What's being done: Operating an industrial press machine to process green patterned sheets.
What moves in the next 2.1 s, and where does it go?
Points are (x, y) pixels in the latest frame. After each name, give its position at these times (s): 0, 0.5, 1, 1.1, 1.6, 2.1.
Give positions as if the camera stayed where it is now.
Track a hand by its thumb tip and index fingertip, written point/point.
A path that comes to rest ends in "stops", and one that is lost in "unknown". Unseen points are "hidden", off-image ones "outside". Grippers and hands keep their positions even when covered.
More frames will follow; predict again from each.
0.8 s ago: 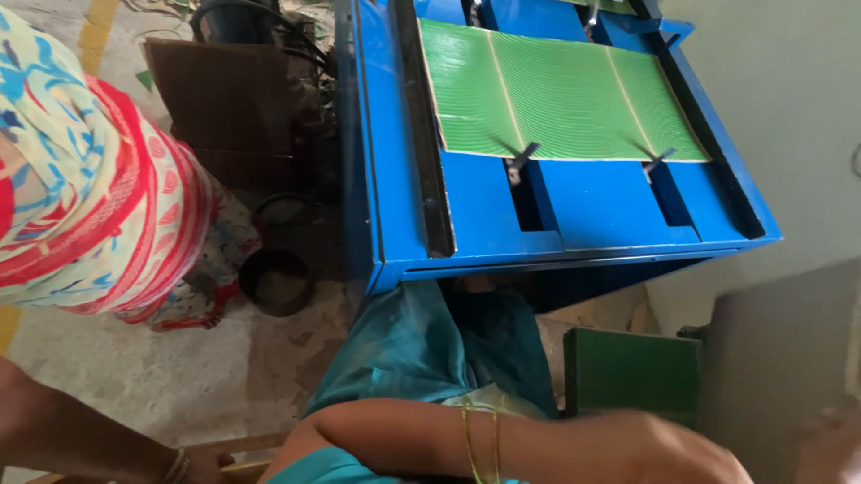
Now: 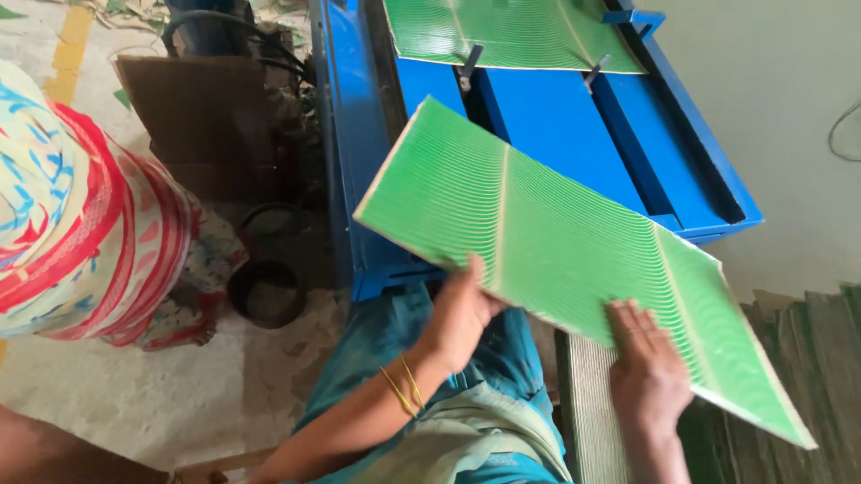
green patterned sheet: (579, 262) (478, 213) (506, 235) (542, 241) (637, 185) (598, 77)
left hand: (479, 266)/(500, 249) outside (505, 431)/(528, 428) (485, 388)/(508, 393) (449, 318)/(458, 313) (453, 317)/(461, 311)
right hand: (632, 343)/(615, 303) (495, 288)/(478, 247) (534, 311)/(517, 276) (587, 304)/(566, 274) (768, 258)/(753, 237) (719, 118)/(694, 114)

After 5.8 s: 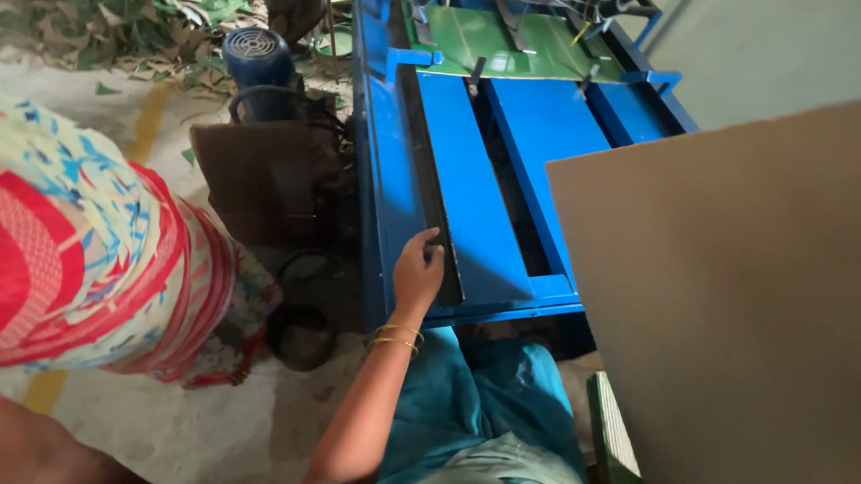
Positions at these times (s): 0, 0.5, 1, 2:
green patterned sheet: (720, 302) (701, 232) (678, 146) (564, 128)

